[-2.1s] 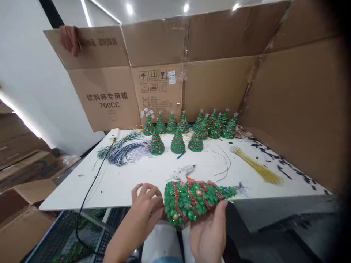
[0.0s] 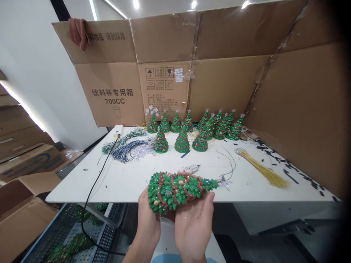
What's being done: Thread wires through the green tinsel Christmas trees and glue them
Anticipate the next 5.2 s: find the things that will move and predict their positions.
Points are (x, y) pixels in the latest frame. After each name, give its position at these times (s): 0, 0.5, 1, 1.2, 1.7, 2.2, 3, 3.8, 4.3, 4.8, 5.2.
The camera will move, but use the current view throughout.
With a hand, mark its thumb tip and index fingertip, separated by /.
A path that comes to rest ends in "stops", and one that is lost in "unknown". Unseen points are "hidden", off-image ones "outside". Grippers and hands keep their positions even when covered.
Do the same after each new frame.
green Christmas tree with red garland and star: (178, 191) (191, 192) (186, 194) (185, 194) (183, 192) (183, 191) (183, 191) (191, 193) (192, 193) (189, 196) (188, 197)
left hand: (162, 183)/(165, 184) (178, 193)/(177, 195) (169, 188)/(169, 192) (171, 188)/(171, 190) (171, 185)/(173, 181) (172, 186)/(173, 182) (173, 186)/(174, 186) (157, 177)/(163, 189) (180, 195)/(168, 198) (174, 201)/(168, 196) (174, 205)/(172, 210)
right hand: (212, 189)/(192, 171) (225, 192)/(203, 175) (224, 196)/(203, 179) (221, 195)/(202, 174) (216, 192)/(199, 173) (215, 192)/(198, 173) (216, 190)/(196, 171) (219, 181)/(195, 173) (227, 186)/(198, 173) (228, 195)/(202, 175) (225, 194)/(203, 175)

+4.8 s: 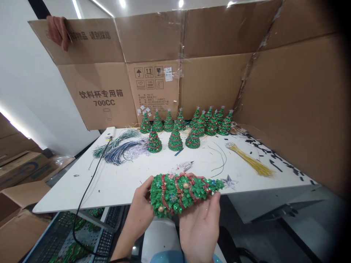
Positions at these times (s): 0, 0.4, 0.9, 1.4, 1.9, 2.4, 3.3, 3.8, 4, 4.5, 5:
left hand: (167, 199)/(161, 195) (167, 202)/(165, 207) (172, 196)/(168, 201) (172, 193)/(172, 196) (174, 193)/(174, 196) (175, 194)/(176, 192) (175, 192)/(175, 192) (175, 193)/(175, 193) (173, 196)/(171, 200) (172, 200)/(168, 201) (168, 200)/(172, 203)
right hand: (216, 188)/(193, 171) (214, 187)/(194, 171) (214, 187)/(194, 173) (213, 188)/(199, 178) (213, 187)/(198, 175) (215, 188)/(199, 175) (213, 186)/(199, 170) stops

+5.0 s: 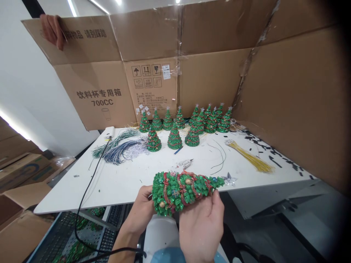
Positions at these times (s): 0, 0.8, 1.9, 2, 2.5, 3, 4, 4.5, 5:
green Christmas tree with red garland and star: (183, 191) (181, 189) (128, 176) (125, 175) (124, 174) (124, 174) (126, 173) (123, 175) (122, 175)
white hot glue gun with orange trigger: (184, 164) (184, 164) (179, 170) (180, 170) (179, 171) (189, 170) (176, 179) stops
left hand: (167, 199)/(171, 201) (162, 189)/(161, 188) (116, 172)/(122, 167) (114, 172)/(119, 168) (115, 172)/(119, 168) (114, 171)/(118, 168) (120, 169)/(122, 168) (115, 172)/(116, 168) (113, 172)/(113, 171)
right hand: (214, 184)/(196, 170) (213, 187)/(199, 168) (176, 175)/(182, 170) (180, 174)/(187, 168) (179, 177)/(184, 173) (189, 173)/(180, 173) (174, 181)/(165, 183) (173, 184)/(170, 200) (173, 184)/(169, 192)

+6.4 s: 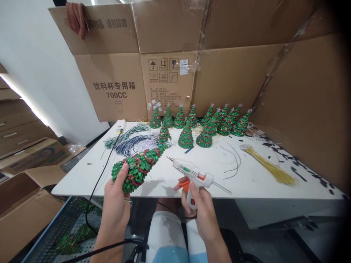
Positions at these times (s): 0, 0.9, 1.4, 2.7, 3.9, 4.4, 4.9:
green Christmas tree with red garland and star: (138, 167) (137, 168) (150, 171) (152, 172) (155, 174) (157, 176) (158, 176)
white hot glue gun with orange trigger: (193, 176) (175, 176) stops
left hand: (128, 161)/(131, 160) (126, 162)/(130, 160) (140, 164)/(143, 162) (143, 168)/(144, 163) (140, 169)/(144, 167) stops
right hand: (192, 180)/(180, 180) (180, 183)/(180, 176) (182, 177)/(179, 166) (185, 179)/(182, 166) (185, 195)/(186, 170) (190, 194)/(188, 174) (193, 190)/(188, 176)

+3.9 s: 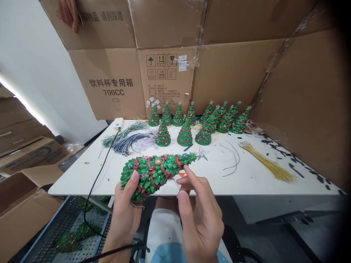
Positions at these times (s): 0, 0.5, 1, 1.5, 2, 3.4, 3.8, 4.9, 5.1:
green Christmas tree with red garland and star: (154, 172) (156, 174) (157, 174) (166, 177) (168, 177) (155, 171) (145, 168) (140, 168) (138, 168)
white hot glue gun with orange trigger: (177, 178) (177, 178) (177, 178) (177, 178) (177, 178) (177, 178) (174, 174) (206, 169) (204, 176)
left hand: (138, 167)/(142, 165) (138, 169)/(143, 166) (138, 170)/(143, 164) (150, 173)/(151, 173) (152, 176)/(152, 176) (140, 164)/(146, 162) (129, 164)/(133, 160) (122, 165)/(127, 158) (122, 163)/(126, 160)
right hand: (185, 194)/(186, 168) (190, 192)/(188, 172) (192, 188)/(188, 174) (196, 180)/(199, 178) (198, 180)/(201, 178) (202, 177)/(194, 181) (176, 179)/(179, 175) (205, 176)/(193, 177) (207, 180)/(191, 179)

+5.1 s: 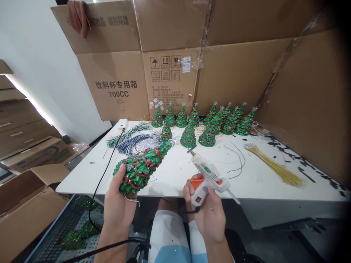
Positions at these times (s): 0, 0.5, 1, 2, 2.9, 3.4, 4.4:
white hot glue gun with orange trigger: (207, 178) (199, 184) (199, 182) (202, 184) (202, 184) (202, 185) (182, 176)
right hand: (210, 182)/(194, 181) (200, 188)/(185, 187) (198, 188)/(184, 185) (196, 187)/(187, 189) (197, 187)/(186, 188) (196, 190)/(185, 196) (186, 181)/(187, 172)

